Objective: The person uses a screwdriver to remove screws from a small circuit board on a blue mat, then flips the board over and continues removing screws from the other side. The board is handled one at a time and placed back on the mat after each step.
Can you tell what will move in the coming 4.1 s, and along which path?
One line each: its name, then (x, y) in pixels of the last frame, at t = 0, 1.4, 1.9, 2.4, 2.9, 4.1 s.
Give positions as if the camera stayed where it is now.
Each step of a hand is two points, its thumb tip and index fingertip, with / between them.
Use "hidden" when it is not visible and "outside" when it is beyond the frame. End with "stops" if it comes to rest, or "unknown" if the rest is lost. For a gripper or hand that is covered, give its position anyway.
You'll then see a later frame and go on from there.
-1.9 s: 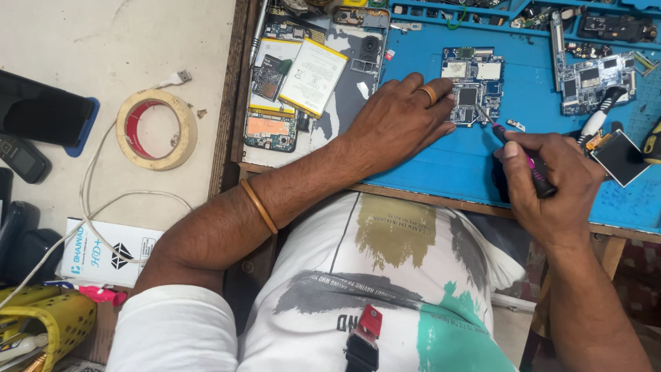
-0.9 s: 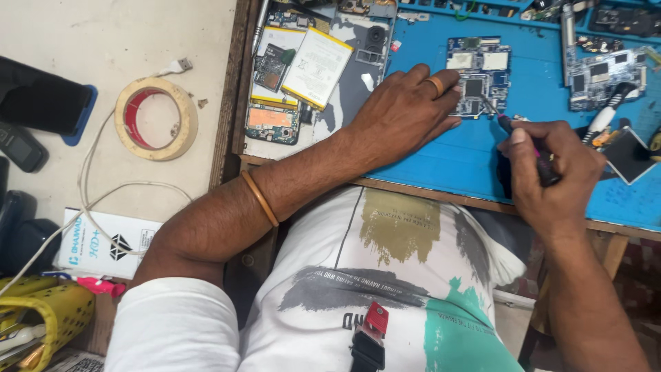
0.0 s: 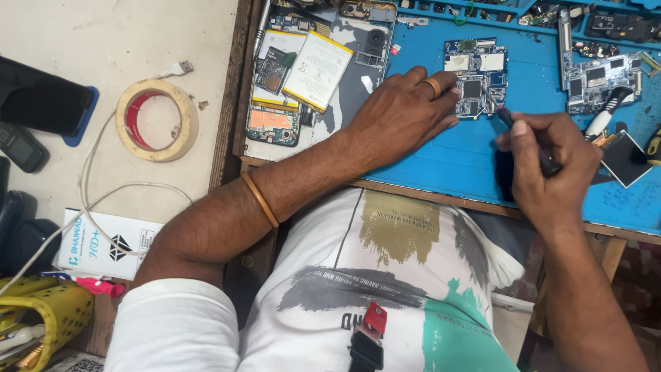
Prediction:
blue L-shaped circuit board: (476, 81) (478, 77) (479, 76) (498, 88) (520, 78) (479, 93)
pink and black screwdriver: (525, 137) (525, 145) (526, 145) (537, 172) (570, 146) (542, 152)
left hand: (455, 122)/(454, 96) (455, 123)/(452, 94) (455, 121)/(451, 93) (463, 115)/(473, 75) (471, 117)/(470, 86) (453, 126)/(460, 103)
right hand: (522, 123)/(517, 129) (521, 123)/(518, 125) (525, 127)/(520, 133) (526, 170)/(519, 160) (562, 135)/(558, 123) (527, 146)/(530, 131)

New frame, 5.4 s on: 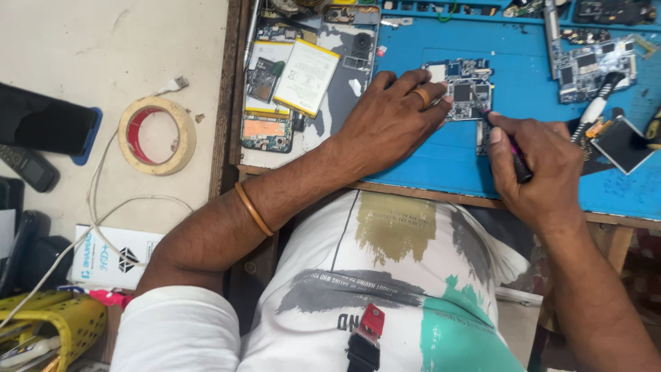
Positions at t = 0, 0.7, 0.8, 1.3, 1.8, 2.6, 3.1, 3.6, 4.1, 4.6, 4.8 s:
pink and black screwdriver: (505, 144) (505, 154) (509, 160) (503, 147) (494, 144) (500, 134) (506, 151) (500, 140) (500, 143) (502, 139) (504, 132)
right hand: (496, 137)/(492, 127) (496, 143)/(493, 134) (505, 150)/(500, 137) (496, 145)/(495, 132) (487, 137)/(486, 121) (494, 140)/(492, 128) (496, 132)/(491, 124) stops

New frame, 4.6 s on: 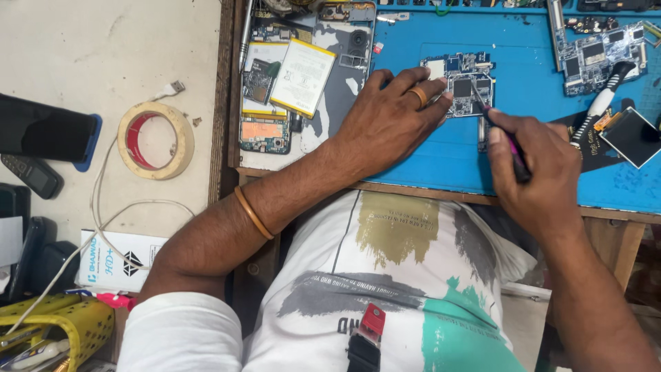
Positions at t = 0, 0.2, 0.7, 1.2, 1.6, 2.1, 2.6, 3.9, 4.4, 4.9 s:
blue L-shaped circuit board: (459, 86) (459, 83) (458, 84) (468, 83) (472, 93) (475, 105) (492, 71) (456, 77) (470, 121) (467, 124)
pink and black screwdriver: (504, 138) (506, 131) (505, 152) (574, 132) (556, 139) (529, 133) (606, 130) (548, 150) (508, 186) (504, 189)
left hand: (439, 120)/(442, 97) (439, 121)/(443, 97) (440, 118)/(442, 96) (451, 120)/(452, 95) (447, 130)/(463, 80) (449, 129)/(471, 86) (433, 96)/(481, 81) (442, 80)/(438, 48) (457, 116)/(465, 76) (464, 142)/(468, 83)
right hand: (495, 131)/(494, 118) (497, 133)/(494, 121) (495, 143)/(493, 129) (550, 136)/(548, 124) (527, 143)/(542, 137) (502, 138)/(515, 130) (585, 148)/(592, 137) (521, 149)/(520, 139) (467, 183)/(479, 173) (461, 191)/(474, 173)

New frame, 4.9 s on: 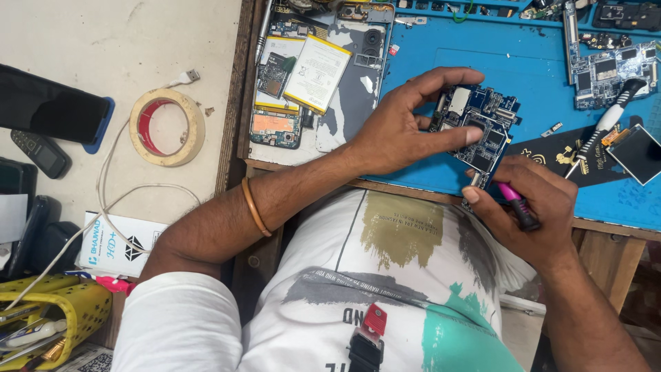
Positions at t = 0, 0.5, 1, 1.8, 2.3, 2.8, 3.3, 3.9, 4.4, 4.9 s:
blue L-shaped circuit board: (474, 124) (468, 130) (467, 135) (466, 138) (476, 128) (479, 130) (466, 145) (467, 144) (471, 151) (471, 145)
pink and black screwdriver: (507, 190) (497, 202) (490, 203) (489, 204) (527, 190) (582, 199) (567, 187) (562, 206) (563, 194) (563, 214)
left hand: (470, 141)/(477, 84) (466, 152)/(474, 89) (458, 158)/(480, 93) (461, 162)/(475, 96) (477, 143)/(490, 84) (478, 143)/(486, 116) (474, 161)/(482, 138) (473, 162)/(479, 140) (476, 170)/(488, 152) (477, 165)/(486, 144)
right hand: (464, 190)/(478, 173) (454, 197)/(478, 185) (452, 200)/(473, 190) (453, 196)/(474, 190) (504, 187)/(508, 175) (577, 190)/(569, 175) (563, 177)/(548, 175) (547, 192)/(545, 184) (557, 181)/(543, 179) (553, 200)/(552, 196)

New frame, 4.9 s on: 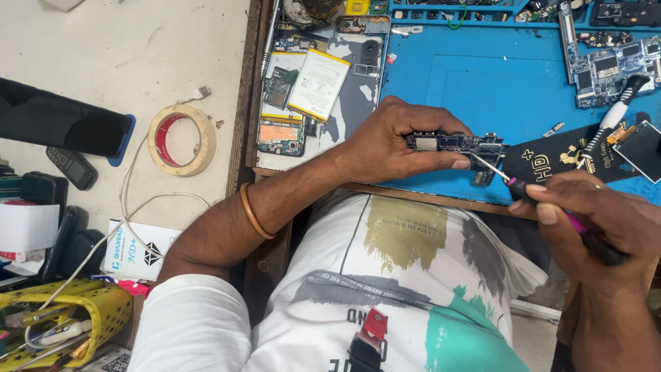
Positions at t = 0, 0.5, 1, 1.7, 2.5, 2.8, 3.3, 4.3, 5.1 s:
blue L-shaped circuit board: (454, 147) (454, 135) (453, 122) (451, 129) (448, 130) (435, 90) (439, 98) (440, 89) (447, 107)
pink and black screwdriver: (553, 212) (558, 164) (557, 157) (551, 159) (554, 171) (516, 124) (533, 132) (544, 142) (519, 149)
left hand: (461, 166)/(469, 146) (461, 148)/(466, 127) (457, 129)/(465, 106) (457, 140)/(465, 115) (443, 129)/(451, 112) (442, 95)/(442, 49) (452, 118)/(448, 36) (440, 122)/(435, 55) (431, 154)/(435, 88)
right hand: (542, 198)/(541, 193) (560, 152)/(541, 158) (552, 142)/(535, 147) (552, 144)/(529, 153) (531, 173)/(536, 154) (480, 173)/(500, 124) (507, 154)/(521, 123) (530, 146)/(540, 131) (512, 149)/(516, 127)

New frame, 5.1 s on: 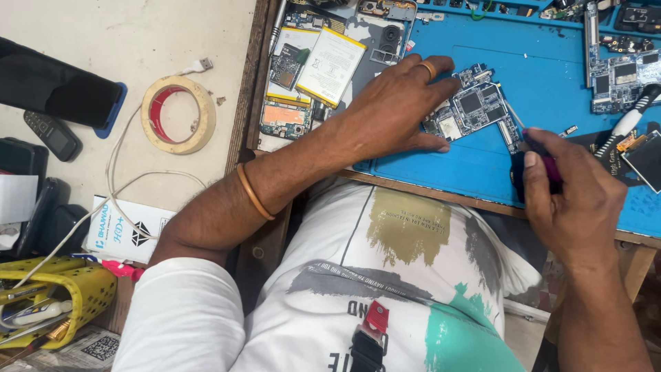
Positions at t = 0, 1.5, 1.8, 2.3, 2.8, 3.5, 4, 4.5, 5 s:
blue L-shaped circuit board: (463, 104) (486, 90) (489, 103) (494, 102) (479, 90) (470, 100) (469, 100) (466, 100) (473, 98)
pink and black screwdriver: (537, 152) (543, 137) (608, 161) (583, 161) (540, 148) (533, 157) (524, 160) (500, 166) (516, 161)
left hand: (441, 151)/(453, 84) (472, 150)/(484, 119) (447, 127)/(461, 114) (461, 131)/(468, 117) (463, 133)/(465, 93) (447, 133)/(463, 66) (447, 133)/(465, 71) (446, 132)/(463, 75) (448, 134)/(456, 86)
right hand: (529, 151)/(537, 130) (529, 179)/(561, 119) (577, 159)/(596, 151) (563, 157)/(565, 147) (527, 152)/(529, 140) (522, 159)/(520, 143) (509, 157)/(510, 143) (492, 164)/(492, 148) (507, 156)/(504, 141)

